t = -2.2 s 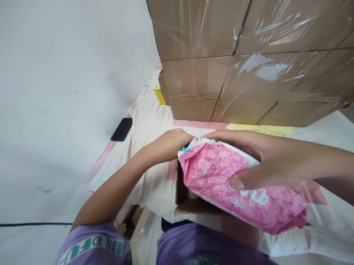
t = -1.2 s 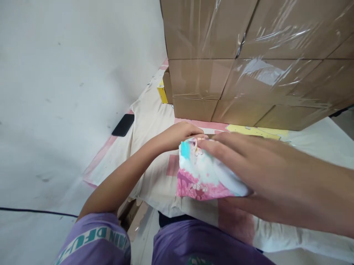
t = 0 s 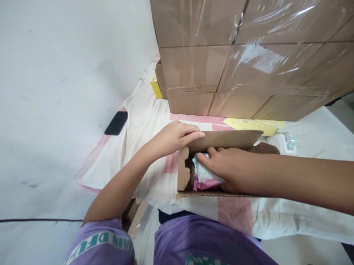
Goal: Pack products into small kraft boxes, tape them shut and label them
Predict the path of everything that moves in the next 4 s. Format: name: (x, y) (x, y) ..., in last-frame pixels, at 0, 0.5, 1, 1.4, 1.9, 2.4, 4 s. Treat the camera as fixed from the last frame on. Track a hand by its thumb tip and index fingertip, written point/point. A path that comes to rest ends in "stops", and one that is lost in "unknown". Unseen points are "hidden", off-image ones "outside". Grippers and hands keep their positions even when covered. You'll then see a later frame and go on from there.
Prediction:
pink wet wipes pack: (213, 173) (205, 172) (214, 152) stops
small kraft box: (224, 163) (227, 168) (226, 170) (232, 139) (229, 134) (222, 141) (223, 140)
left hand: (204, 134)/(187, 140) (205, 134)/(190, 143) (188, 151)/(189, 138) (197, 125)/(201, 130) (224, 157)/(235, 138) (218, 157)/(235, 138) (217, 157)/(235, 137)
right hand: (225, 180)/(202, 161) (209, 181)/(193, 158) (293, 206)/(259, 169) (258, 153)/(281, 124) (260, 147)/(270, 123) (302, 149)/(298, 155) (308, 159)/(297, 171)

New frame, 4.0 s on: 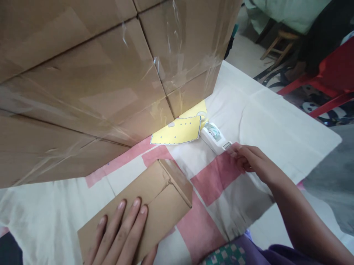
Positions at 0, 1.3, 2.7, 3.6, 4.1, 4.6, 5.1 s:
small kraft box: (138, 212) (95, 256) (119, 233) (131, 224) (129, 229) (127, 225) (127, 224)
piece of clear tape: (230, 151) outside (126, 218) (136, 221) (138, 220) (136, 221) (134, 221)
left hand: (149, 234)/(143, 209) outside (127, 220)/(127, 228) (134, 220)/(129, 206) (135, 212)/(129, 203) (130, 233)/(126, 216) (124, 228)/(124, 230)
right hand: (234, 144)/(233, 158) outside (143, 205)/(131, 199) (142, 205)/(130, 198) (141, 206)/(129, 198) (142, 206)/(133, 198) (142, 206)/(132, 197)

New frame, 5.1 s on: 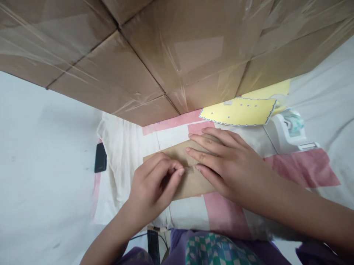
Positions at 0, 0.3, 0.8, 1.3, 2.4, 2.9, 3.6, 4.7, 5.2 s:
small kraft box: (183, 169) (182, 170) (184, 170) (183, 171) (181, 169) (182, 170) (189, 170) (173, 178) (174, 178)
piece of clear tape: (188, 170) (188, 179) (192, 171) (191, 167) (189, 165) (189, 166) (188, 167) (170, 179) (170, 179)
left hand: (179, 171)/(181, 172) (183, 173)/(181, 181) (186, 169)/(185, 171) (188, 167)/(186, 160) (191, 191)/(190, 163) (191, 187)/(192, 167) (188, 187)/(188, 166) (157, 196)/(160, 179) (158, 195)/(160, 178)
right hand: (198, 162)/(188, 153) (198, 162)/(188, 153) (197, 163)/(187, 153) (198, 162)/(187, 152) (199, 162)/(187, 155) (199, 162)/(187, 153) (225, 189)/(204, 161) unknown

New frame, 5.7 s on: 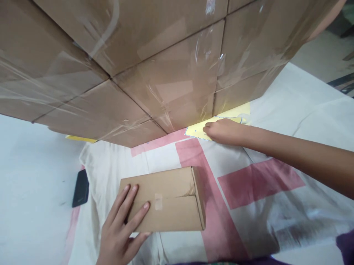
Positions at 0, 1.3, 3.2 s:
small white label sticker: (205, 127) (201, 184) hidden
left hand: (146, 222)/(148, 202) (145, 222)/(149, 201) (174, 191)/(178, 178)
right hand: (213, 133)/(212, 137) (206, 203)/(195, 187) unknown

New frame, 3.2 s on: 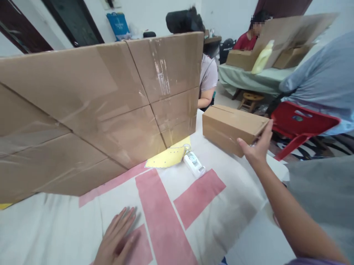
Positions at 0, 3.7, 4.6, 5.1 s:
yellow product carton: outside outside outside (10, 221)
left hand: (132, 235)/(135, 215) outside outside unknown

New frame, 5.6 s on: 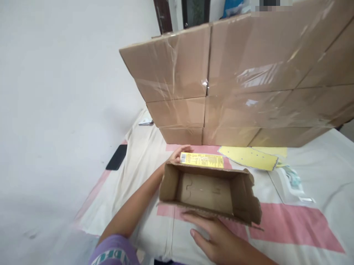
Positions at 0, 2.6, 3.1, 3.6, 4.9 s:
small kraft box: (209, 194) (230, 186) hidden hidden (218, 183)
yellow product carton: (202, 160) (211, 193) stops
small blue-bordered label sticker: hidden (165, 131) (174, 145) (225, 152) (229, 148)
left hand: (193, 160)/(194, 151) (166, 130)/(164, 129) (177, 143)/(177, 145) (228, 153)/(225, 151) (180, 183)/(182, 166)

